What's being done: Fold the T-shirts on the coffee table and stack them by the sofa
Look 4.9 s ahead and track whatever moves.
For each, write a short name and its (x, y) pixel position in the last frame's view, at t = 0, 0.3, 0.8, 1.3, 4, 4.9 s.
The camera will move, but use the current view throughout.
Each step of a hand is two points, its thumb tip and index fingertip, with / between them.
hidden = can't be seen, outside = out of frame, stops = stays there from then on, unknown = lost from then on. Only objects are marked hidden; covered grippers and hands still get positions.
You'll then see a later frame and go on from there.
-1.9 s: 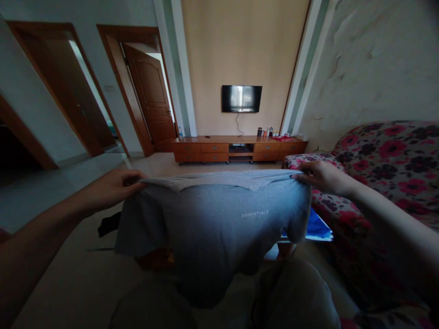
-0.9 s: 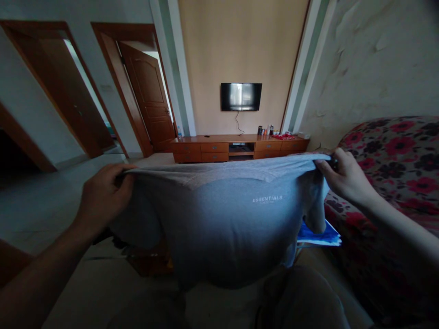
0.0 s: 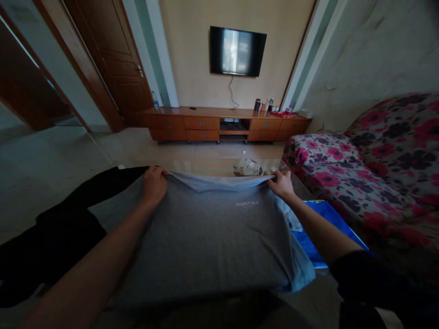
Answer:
grey T-shirt: (214, 238) (214, 238) (214, 236) (212, 235) (215, 242) (224, 243)
left hand: (162, 175)/(168, 172) (175, 186)/(179, 181) (195, 189)/(200, 184) (192, 188)/(191, 181) (124, 233)/(122, 230) (187, 247)/(193, 229)
right hand: (270, 179)/(273, 175) (259, 182)/(267, 176) (241, 189)/(238, 183) (236, 183)/(239, 177) (300, 217)/(303, 212) (294, 212)/(300, 205)

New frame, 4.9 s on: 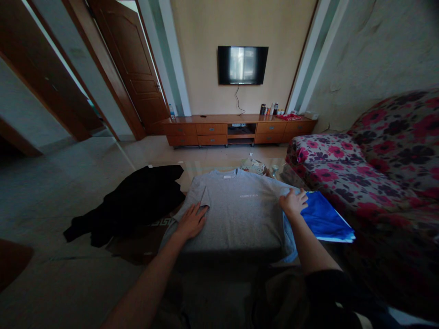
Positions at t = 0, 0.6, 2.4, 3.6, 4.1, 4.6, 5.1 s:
grey T-shirt: (230, 218) (234, 209) (239, 203) (239, 203) (229, 206) (229, 211) (230, 211)
left hand: (203, 218)/(207, 208) (176, 219)/(178, 215) (166, 219)/(169, 215) (166, 226)/(170, 214) (167, 220)/(169, 214) (165, 220)/(169, 217) (166, 221)/(169, 220)
right hand: (285, 196)/(291, 191) (198, 210)/(207, 200) (191, 180)/(192, 175) (184, 186)/(182, 179) (181, 209)/(178, 201) (174, 222)/(173, 220) (177, 219)/(177, 218)

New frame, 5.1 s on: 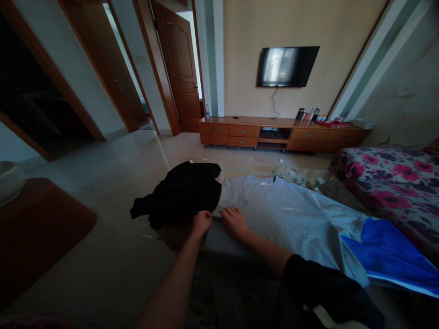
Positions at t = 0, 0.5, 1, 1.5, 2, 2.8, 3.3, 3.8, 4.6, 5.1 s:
grey T-shirt: (278, 222) (276, 223) (278, 222) (269, 234) (270, 226) (266, 225) (265, 225) (264, 226) (268, 228) (268, 228)
left hand: (211, 218)/(213, 218) (214, 216)/(214, 213) (231, 223)/(229, 209) (234, 221)/(232, 210) (238, 219)/(236, 208) stops
right hand: (223, 219)/(222, 218) (227, 212)/(225, 209) (239, 207)/(243, 197) (262, 207)/(262, 199) (351, 219)/(357, 225) (307, 222)/(303, 213) (324, 227)/(329, 226) (344, 231)/(344, 230) (356, 266)/(374, 273) (362, 264)/(374, 276)

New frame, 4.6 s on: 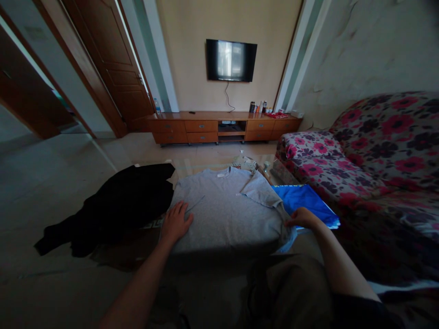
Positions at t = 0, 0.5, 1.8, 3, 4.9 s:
grey T-shirt: (223, 215) (223, 216) (225, 216) (228, 224) (227, 220)
right hand: (287, 225)/(297, 226) (290, 222)/(297, 228) (303, 240)/(299, 236) (302, 245)/(299, 244) (299, 225)/(299, 230)

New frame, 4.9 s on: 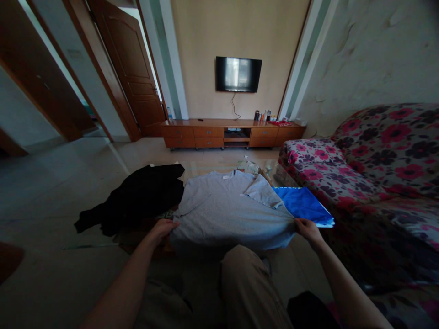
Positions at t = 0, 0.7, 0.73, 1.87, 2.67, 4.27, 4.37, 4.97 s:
right hand: (294, 220)/(294, 225) (293, 228)/(296, 224) (294, 228)/(297, 226) (279, 216)/(282, 217) (259, 199)/(263, 193) unknown

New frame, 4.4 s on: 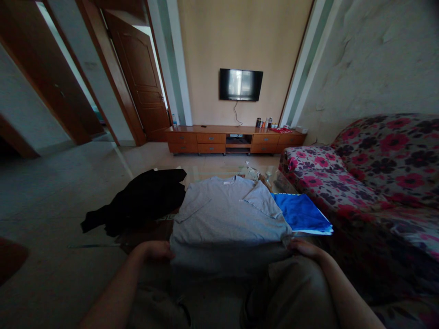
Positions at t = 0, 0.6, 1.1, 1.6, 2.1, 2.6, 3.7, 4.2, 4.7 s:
grey T-shirt: (230, 221) (226, 211) (228, 210) (229, 205) (229, 200) (228, 201) (229, 212) (229, 215) (228, 218)
left hand: (176, 261)/(174, 261) (187, 215)/(190, 206) (194, 234)/(196, 228) (175, 209)/(175, 202) (173, 204)/(169, 210) (169, 202)/(169, 203) (140, 222)/(144, 224) unknown
right hand: (288, 243)/(292, 247) (270, 215)/(266, 200) (267, 222)/(258, 208) (280, 198)/(278, 200) (290, 197)/(290, 195) (289, 198)/(288, 199) unknown

